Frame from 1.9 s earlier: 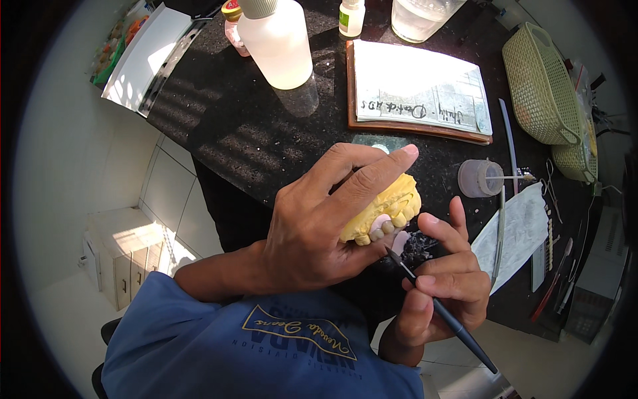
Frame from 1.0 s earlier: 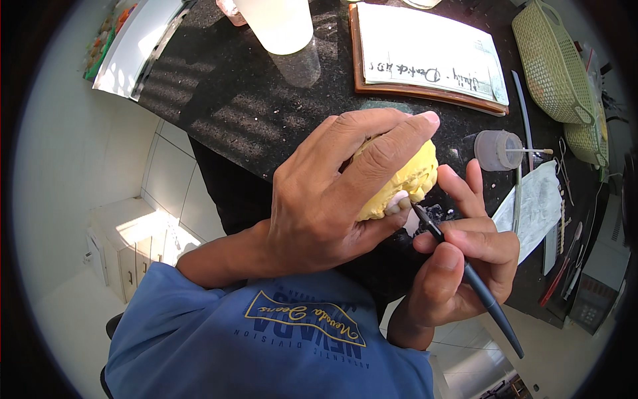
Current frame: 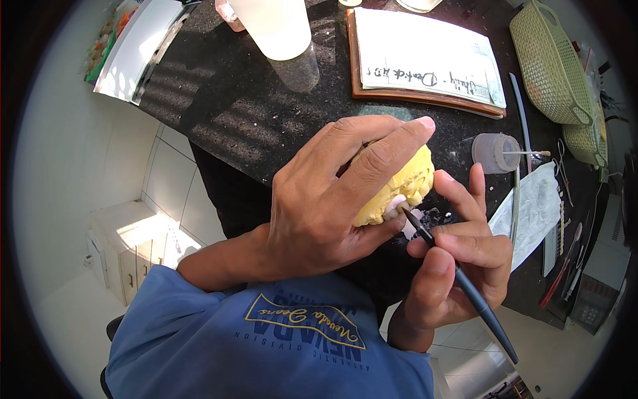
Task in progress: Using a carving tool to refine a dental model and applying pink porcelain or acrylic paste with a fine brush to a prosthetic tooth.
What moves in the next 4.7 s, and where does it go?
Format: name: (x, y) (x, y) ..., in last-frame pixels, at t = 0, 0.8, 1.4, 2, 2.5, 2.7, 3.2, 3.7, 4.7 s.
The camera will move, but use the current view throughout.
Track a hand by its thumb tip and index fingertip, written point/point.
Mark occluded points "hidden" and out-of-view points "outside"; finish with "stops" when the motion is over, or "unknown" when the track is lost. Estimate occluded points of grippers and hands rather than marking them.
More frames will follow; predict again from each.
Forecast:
yellow dental model: (401, 184) (400, 181) (397, 180) (399, 179) (397, 180) (395, 178) (393, 161) (430, 203) (474, 247)
black fine brush: (462, 280) (454, 285) (453, 287) (449, 286) (446, 290) (443, 290) (500, 296) (513, 292) (544, 352)
prosthetic teeth with pink gum: (396, 206) (398, 203) (395, 201) (397, 202) (395, 202) (393, 200) (378, 165) (414, 178) (486, 297)
right hand: (434, 247)/(445, 240) (426, 249)/(439, 243) (430, 253)/(439, 246) (424, 249)/(435, 243) (418, 252)/(428, 245) (412, 250)/(426, 243) (498, 272)/(494, 227) (482, 205)/(512, 183) (546, 295)/(560, 239)

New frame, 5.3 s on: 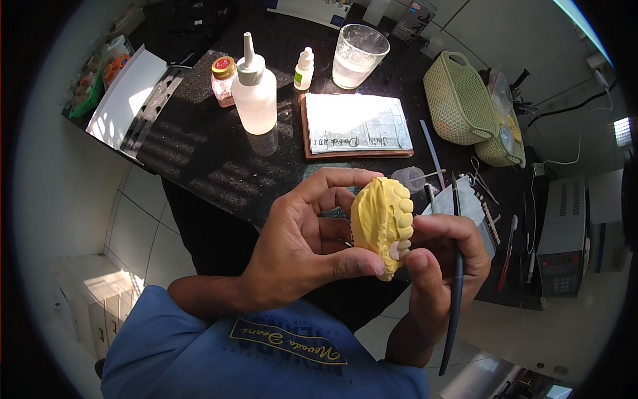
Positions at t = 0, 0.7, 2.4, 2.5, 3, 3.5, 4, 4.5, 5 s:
yellow dental model: (382, 225) (381, 223) (382, 230) (380, 231) (359, 218) stops
black fine brush: (457, 277) (455, 274) (451, 279) (448, 279) (425, 257) (416, 250) stops
prosthetic teeth with pink gum: (400, 249) (398, 246) (400, 257) (398, 258) (378, 241) stops
left hand: (389, 271)/(372, 178) (388, 267)/(369, 175) (383, 274)/(370, 179) (383, 276)/(369, 180) (363, 257)/(352, 179) (358, 257)/(348, 178) (358, 260)/(346, 179) (359, 259)/(348, 175) (358, 265)/(347, 177)
right hand: (404, 256)/(422, 220) (398, 252)/(417, 218) (405, 259)/(416, 246) (402, 260)/(415, 248) (384, 244)/(393, 233) (379, 242)/(388, 231) (380, 244)/(391, 233) stops

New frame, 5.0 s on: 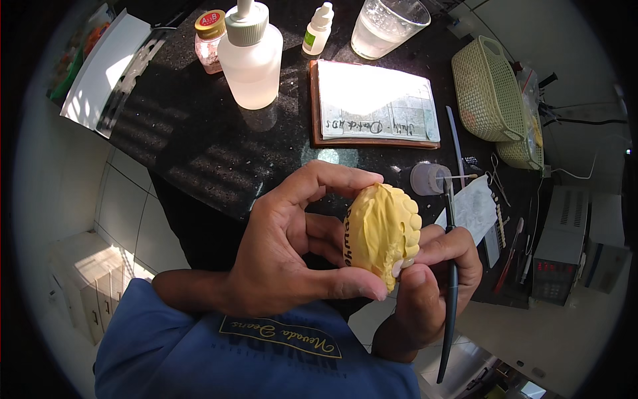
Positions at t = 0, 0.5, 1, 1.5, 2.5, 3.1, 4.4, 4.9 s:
yellow dental model: (382, 233) (376, 232) (368, 216) (391, 217) (412, 284) (389, 289) (378, 290) (377, 289)
black fine brush: (452, 286) (457, 285) (519, 235) (470, 206) (515, 265) stops
metal carving knife: (466, 229) (466, 229) (466, 229) (466, 229) (474, 340) (438, 358) (410, 340) (411, 341)
prosthetic teeth with pink gum: (401, 266) (395, 261) (395, 233) (434, 242) (436, 310) (433, 311) (437, 295) (437, 295)
left hand: (378, 296)/(368, 175) (379, 286)/(360, 171) (385, 264)/(364, 169) (421, 294)/(384, 157) (399, 366)/(407, 201) (401, 376)/(373, 222) (397, 358)/(383, 253) (394, 358)/(373, 253)
right hand: (407, 272)/(421, 256) (449, 270)/(435, 232) (491, 236)/(494, 225) (453, 246)/(463, 232) (451, 353)/(491, 332) (423, 388)/(463, 349) (399, 353)/(439, 352) (400, 357)/(439, 350)

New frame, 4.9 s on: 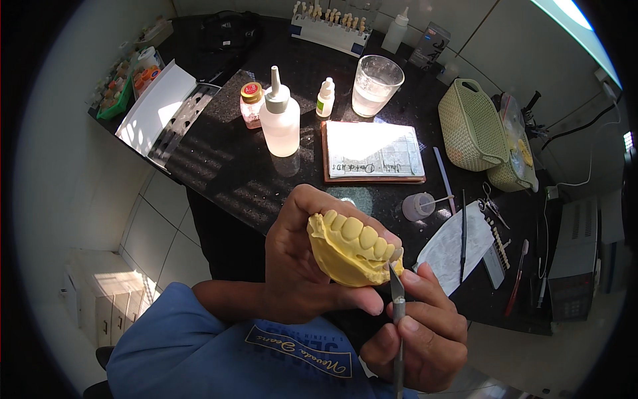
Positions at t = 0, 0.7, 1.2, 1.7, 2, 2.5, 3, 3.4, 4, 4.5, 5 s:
yellow dental model: (351, 250) (349, 249) (349, 250) (355, 248) (356, 249) (354, 246) (360, 243) (373, 245) (378, 252) stops
metal carving knife: (399, 328) (397, 327) (395, 326) (402, 326) (403, 327) (403, 325) (406, 323) (474, 260) (460, 261) (460, 262) (465, 259)
prosthetic teeth with pink gum: (395, 257) (393, 256) (392, 255) (394, 259) (395, 259) (393, 259) (398, 256) (401, 264) (404, 272) (404, 273) (400, 269)
left hand: (372, 318)/(345, 223) (372, 316)/(342, 219) (371, 318)/(343, 221) (369, 316)/(347, 218) (371, 319)/(350, 220) (369, 319)/(350, 219) (374, 309)/(349, 213) (373, 296)/(381, 198) (379, 305)/(391, 204) (378, 306)/(391, 206) (369, 294)/(390, 206)
right hand: (380, 324)/(412, 316) (379, 323)/(411, 316) (381, 324)/(413, 316) (384, 325)/(415, 318) (385, 325)/(415, 318) (385, 324)/(418, 316) (383, 332)/(419, 318) (434, 267)/(454, 250) (412, 272)/(439, 257) (412, 272)/(439, 257) (423, 264)/(441, 250)

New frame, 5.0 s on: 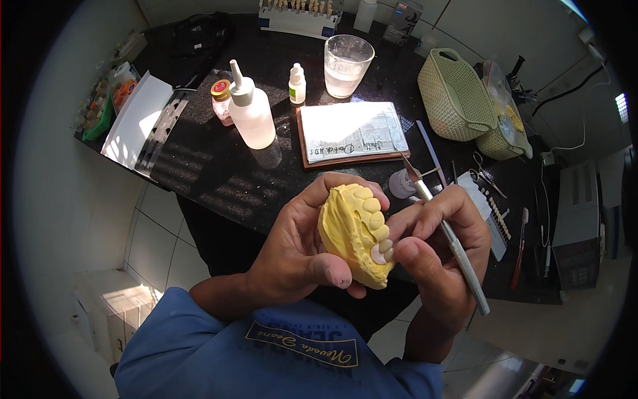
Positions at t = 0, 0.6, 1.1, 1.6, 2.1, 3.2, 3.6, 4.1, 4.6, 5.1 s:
metal carving knife: (450, 235) (449, 237) (450, 236) (451, 236) (453, 238) (453, 241) (451, 239) (453, 241) (453, 239) (464, 224)
prosthetic teeth with pink gum: (382, 251) (387, 254) (389, 253) (390, 252) (390, 253) (388, 254) (388, 253) (389, 251) (390, 250) (412, 236)
left hand: (345, 281)/(368, 185) (350, 276)/(373, 185) (353, 276)/(377, 198) (353, 274)/(375, 196) (356, 273)/(377, 196) (349, 277)/(373, 195) (349, 275)/(373, 192) (350, 273)/(374, 195) (349, 272)/(373, 194) (355, 276)/(364, 190)
right hand: (407, 243)/(427, 227) (402, 252)/(423, 233) (401, 252)/(425, 232) (403, 248)/(426, 228) (402, 249)/(428, 232) (400, 251)/(426, 230) (403, 248)/(428, 228) (402, 248)/(428, 231) (402, 247)/(428, 230) (422, 235)/(446, 221)

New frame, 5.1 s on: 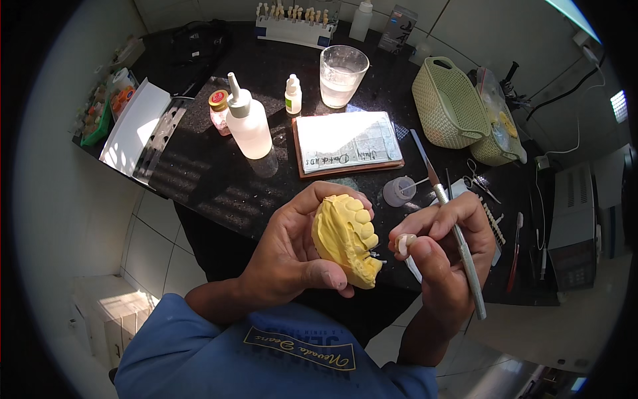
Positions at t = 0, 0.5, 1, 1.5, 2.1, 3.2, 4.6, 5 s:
yellow dental model: (345, 239) (285, 207) (281, 201) stops
black fine brush: (449, 183) (449, 183) (449, 183) (449, 183) (449, 183) (449, 183) (358, 26) (490, 262)
metal carving knife: (456, 231) (454, 214) (443, 212) (431, 218) (433, 215) (456, 209) (454, 205) (454, 205)
prosthetic teeth with pink gum: (405, 243) (419, 234) (419, 237) (401, 243) (393, 242) (350, 264) (325, 272) (315, 258)
left hand: (350, 283)/(358, 199) (298, 234)/(290, 185) (301, 210)/(292, 169) (383, 249)/(389, 228) (380, 245)/(384, 237) (339, 263)/(358, 253) (317, 274)/(332, 264) (311, 262)/(322, 249)
right hand: (414, 243)/(438, 229) (431, 232)/(448, 224) (431, 231)/(442, 225) (413, 241)/(432, 234) (404, 242)/(431, 235) (470, 229)/(478, 215) (371, 42)/(385, 45) (486, 256)/(496, 249)

